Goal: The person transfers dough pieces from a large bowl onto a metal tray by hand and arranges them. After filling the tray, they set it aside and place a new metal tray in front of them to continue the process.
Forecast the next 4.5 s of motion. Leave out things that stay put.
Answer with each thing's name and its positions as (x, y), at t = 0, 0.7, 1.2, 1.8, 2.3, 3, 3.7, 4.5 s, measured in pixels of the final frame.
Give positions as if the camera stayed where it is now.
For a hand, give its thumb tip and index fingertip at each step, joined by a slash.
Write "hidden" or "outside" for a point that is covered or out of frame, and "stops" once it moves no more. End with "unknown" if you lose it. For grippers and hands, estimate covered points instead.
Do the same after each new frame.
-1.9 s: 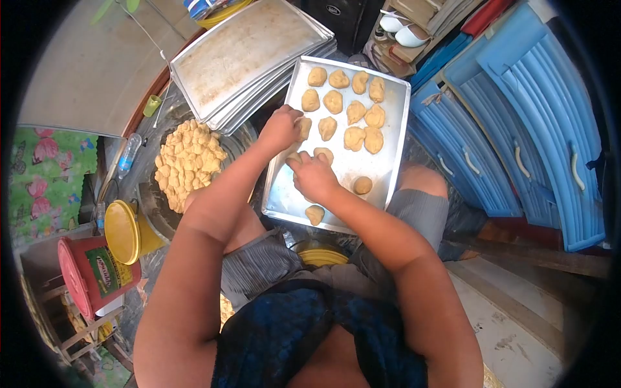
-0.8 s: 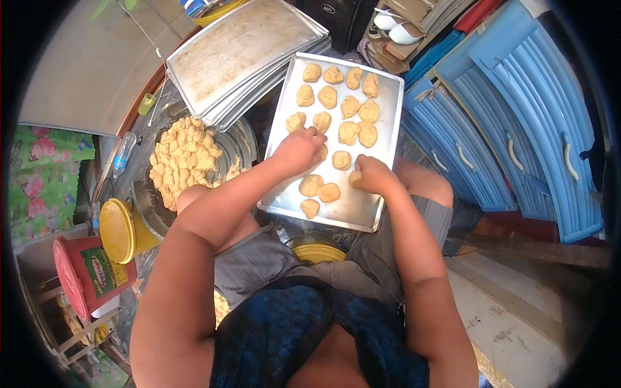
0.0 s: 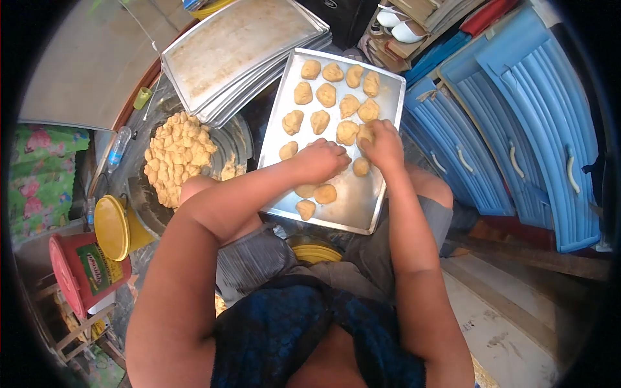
round dough piece: (306, 189) (306, 189) (306, 189) (306, 189) (306, 189) (306, 189) (306, 189) (284, 194)
round dough piece: (325, 194) (325, 194) (325, 194) (325, 194) (325, 194) (325, 194) (322, 195) (306, 203)
left hand: (334, 173)/(346, 163) (300, 115)/(303, 105) (300, 108)/(299, 86) (303, 100)/(309, 89) (299, 100)/(308, 89) (323, 126)/(324, 122) (319, 176)/(320, 170) (291, 182)/(292, 175)
right hand: (364, 140)/(368, 125) (368, 121)/(364, 106) (377, 123)/(373, 105) (371, 94)/(375, 78) (350, 84)/(353, 68) (345, 113)/(350, 101) (329, 204)/(326, 190) (306, 217)/(306, 202)

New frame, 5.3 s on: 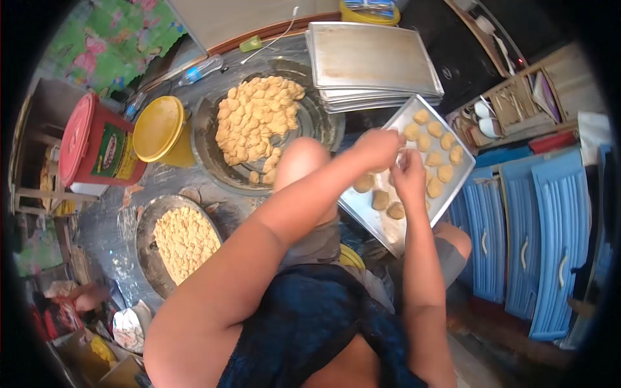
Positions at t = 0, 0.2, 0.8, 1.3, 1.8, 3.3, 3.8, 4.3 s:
small dough piece: hidden hidden hidden hidden (395, 128) (406, 226) stops
left hand: (392, 153)/(398, 149) (305, 86)/(308, 81) (276, 171)/(275, 169) (266, 127)/(267, 125) (373, 129)/(373, 120) (395, 213)/(410, 203) (402, 173)/(410, 152) (401, 154)/(402, 136)
right hand: (393, 165)/(399, 155) (299, 94)/(307, 75) (250, 146)/(251, 140) (256, 135)/(253, 126) (385, 138)/(398, 123) (412, 218)/(420, 203) (382, 194)/(401, 178) (378, 186)/(393, 170)

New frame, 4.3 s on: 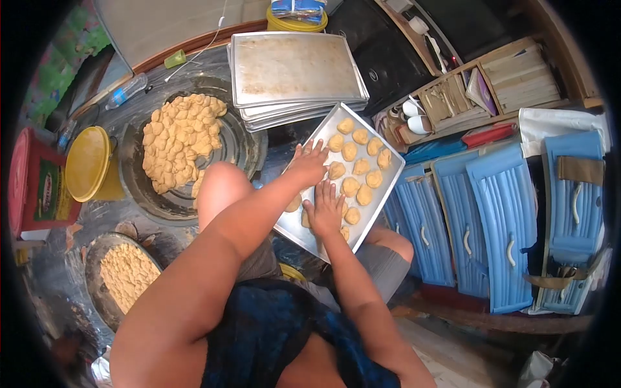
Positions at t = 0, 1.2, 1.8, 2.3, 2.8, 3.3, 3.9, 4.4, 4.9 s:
rectangular metal baking tray: (295, 68) (295, 68) (293, 66) (296, 59) (325, 77) (387, 142) (345, 175) (332, 185) (337, 185)
left hand: (327, 167)/(327, 148) (333, 159)/(334, 150) (244, 82)/(237, 83) (246, 76)/(246, 78) (305, 133)/(291, 106) (313, 206)/(318, 189) (301, 137)/(309, 139) (287, 170)/(280, 166) (297, 177)/(288, 158)
right hand: (307, 202)/(320, 184) (342, 156)/(348, 149) (295, 139)/(303, 127) (301, 176)/(304, 163) (357, 136)/(343, 127) (430, 202)/(432, 180) (383, 217)/(379, 207) (360, 227)/(361, 236) (361, 233)/(364, 238)

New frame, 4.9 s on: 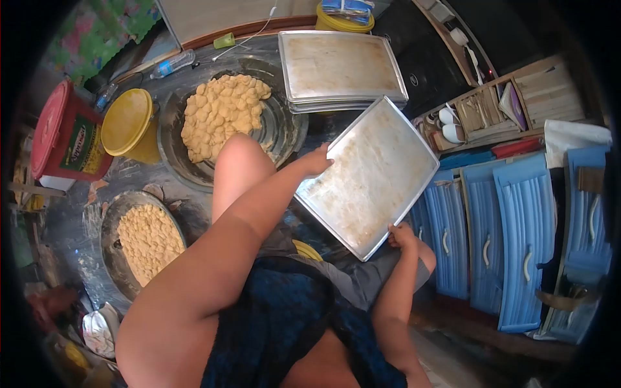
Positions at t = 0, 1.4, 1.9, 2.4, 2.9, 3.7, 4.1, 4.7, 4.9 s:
rectangular metal baking tray: (369, 177) (372, 163) stops
clump of dough pieces: hidden (227, 161) (232, 160) (238, 166) (238, 165) (211, 114) (387, 126) (382, 178) (382, 178)
left hand: (333, 161)/(326, 143) (212, 141)/(204, 127) (241, 163)/(242, 148) (245, 174)/(243, 161) (245, 170)/(242, 158) (200, 100)/(207, 98) (382, 104)/(379, 96) (291, 70)/(286, 62) (226, 75)/(225, 79)
right hand: (386, 227)/(387, 233) (217, 146)/(227, 126) (232, 168)/(239, 150) (234, 164)/(240, 152) (231, 155)/(241, 147) (196, 101)/(199, 105) (375, 112)/(388, 103) (335, 112)/(359, 97) (225, 83)/(237, 62)

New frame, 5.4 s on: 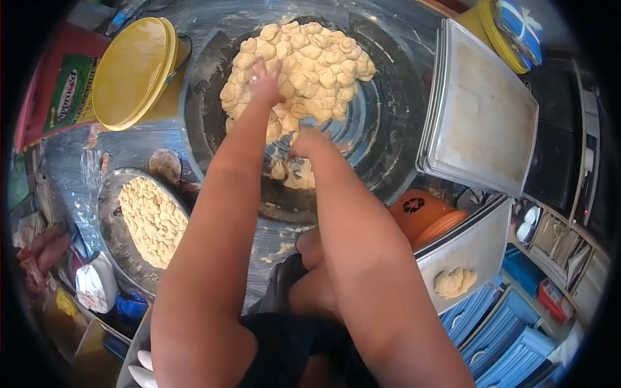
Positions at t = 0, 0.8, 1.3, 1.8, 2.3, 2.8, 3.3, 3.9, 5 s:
bunch of dough pieces: (288, 122) (287, 126) (278, 132) (266, 134) (278, 131) (275, 134) (276, 132) (283, 139) (478, 315)
left hand: (285, 100)/(280, 61) (268, 90)/(270, 73) (283, 150)/(266, 115) (259, 65)/(242, 44) (266, 75)/(256, 61) (250, 107)/(242, 80) (255, 119)/(255, 105) (270, 170)/(277, 169) (458, 301)/(480, 284)
right hand: (289, 159)/(305, 135) (277, 140)/(295, 122) (266, 118)/(256, 126) (263, 130)/(259, 117) (272, 128)/(269, 117) (270, 132)/(266, 122) (267, 128)/(264, 116) (288, 160)/(282, 159) (457, 311)/(475, 303)

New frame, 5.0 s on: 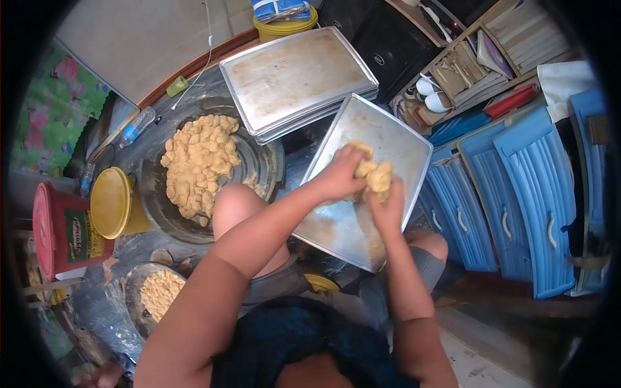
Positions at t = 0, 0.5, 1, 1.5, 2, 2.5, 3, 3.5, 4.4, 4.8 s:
bunch of dough pieces: (374, 174) (365, 177) (357, 178) stops
lumpy dough piece: hidden (377, 180) (368, 117) stops
round dough piece: hidden hidden hidden (359, 156) (358, 157) (398, 134) hidden hidden (398, 136) (398, 140)
left hand: (360, 186)/(364, 157) (352, 167)/(360, 152) (341, 155)/(344, 146) (354, 137)/(352, 128) (347, 161)/(346, 153) (348, 166)/(348, 156) (350, 167)/(348, 156) (349, 168)/(348, 158) (353, 168)/(349, 157) (346, 170)/(341, 161)
right hand: (367, 192)/(383, 174) (370, 192)/(380, 176) (366, 133)/(368, 118) (383, 122)/(391, 114) (358, 162)/(358, 155) (395, 142)/(399, 132) (371, 133)/(376, 113) (381, 130)/(386, 122) (392, 135)/(400, 123) (388, 158)/(391, 146)

